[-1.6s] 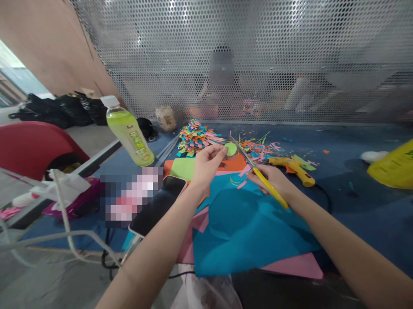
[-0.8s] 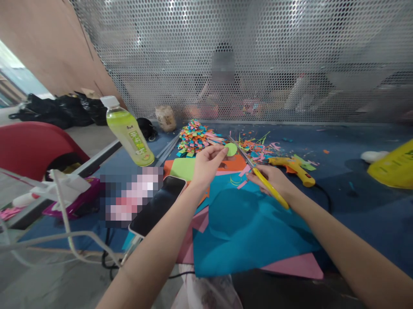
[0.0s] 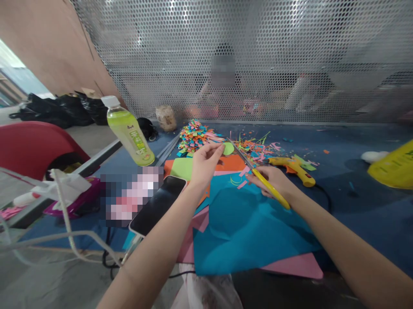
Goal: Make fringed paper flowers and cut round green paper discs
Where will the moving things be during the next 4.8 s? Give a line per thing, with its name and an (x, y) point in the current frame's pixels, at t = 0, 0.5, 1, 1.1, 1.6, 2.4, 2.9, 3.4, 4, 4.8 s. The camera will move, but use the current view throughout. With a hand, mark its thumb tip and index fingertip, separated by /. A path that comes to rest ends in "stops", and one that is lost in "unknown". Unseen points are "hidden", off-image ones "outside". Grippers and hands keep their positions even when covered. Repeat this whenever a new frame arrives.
left hand: (227, 146)/(224, 147) (223, 144)/(222, 145) (226, 149)/(224, 144) (227, 148)/(222, 146) (232, 147)/(225, 150) (234, 150)/(230, 153) (234, 149)/(228, 152) (232, 149)/(227, 152) stops

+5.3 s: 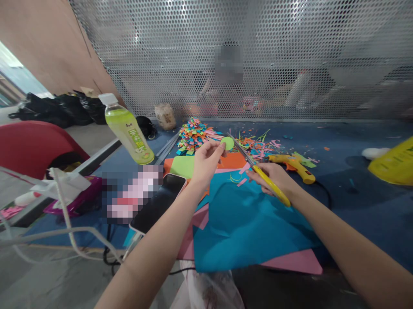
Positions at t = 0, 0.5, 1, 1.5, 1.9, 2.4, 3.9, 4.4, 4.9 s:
left hand: (227, 143)/(224, 149) (227, 144)/(223, 147) (228, 143)/(223, 146) (232, 145)/(226, 150) (231, 145)/(226, 149) (233, 147)/(228, 151) (231, 147)/(226, 146) (234, 147)/(228, 148) (235, 148)/(230, 149)
right hand: (242, 173)/(255, 181) (248, 165)/(255, 174) (244, 170)/(255, 175) stops

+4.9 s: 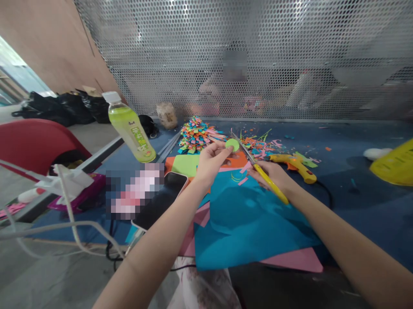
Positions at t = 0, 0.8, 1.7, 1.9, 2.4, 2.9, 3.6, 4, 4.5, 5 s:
left hand: (236, 147)/(231, 148) (236, 147)/(232, 148) (231, 147)/(227, 144) (230, 147)/(229, 141) (230, 144)/(225, 142) (230, 145)/(228, 136) (232, 145)/(227, 141) (235, 146)/(229, 143) stops

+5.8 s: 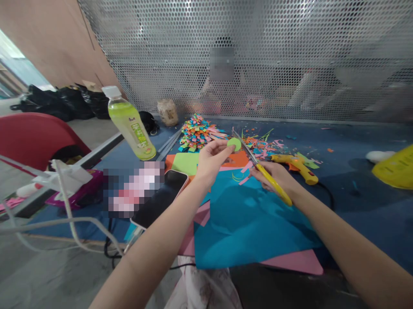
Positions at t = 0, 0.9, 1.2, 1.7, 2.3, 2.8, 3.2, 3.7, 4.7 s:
left hand: (238, 145)/(232, 144) (236, 144)/(229, 143) (236, 144)/(228, 143) (236, 144)/(230, 145) (236, 145)/(232, 145) (237, 144)/(231, 145) (235, 143)/(230, 143) (233, 141)/(228, 143) (229, 140)/(225, 141)

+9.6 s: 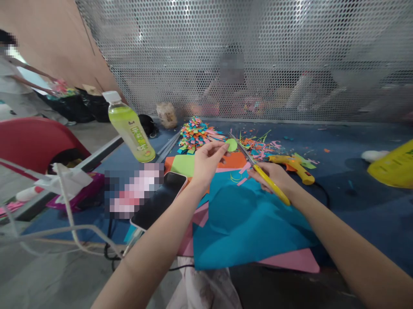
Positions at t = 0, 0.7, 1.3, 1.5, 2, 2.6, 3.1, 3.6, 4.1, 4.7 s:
left hand: (230, 144)/(227, 146) (226, 142)/(224, 143) (224, 141)/(223, 142) (224, 142)/(223, 143) (224, 142)/(223, 143) (226, 143)/(225, 143) (229, 146)/(227, 145) (229, 145)/(227, 144) (225, 143)/(222, 139) (233, 146)/(229, 146)

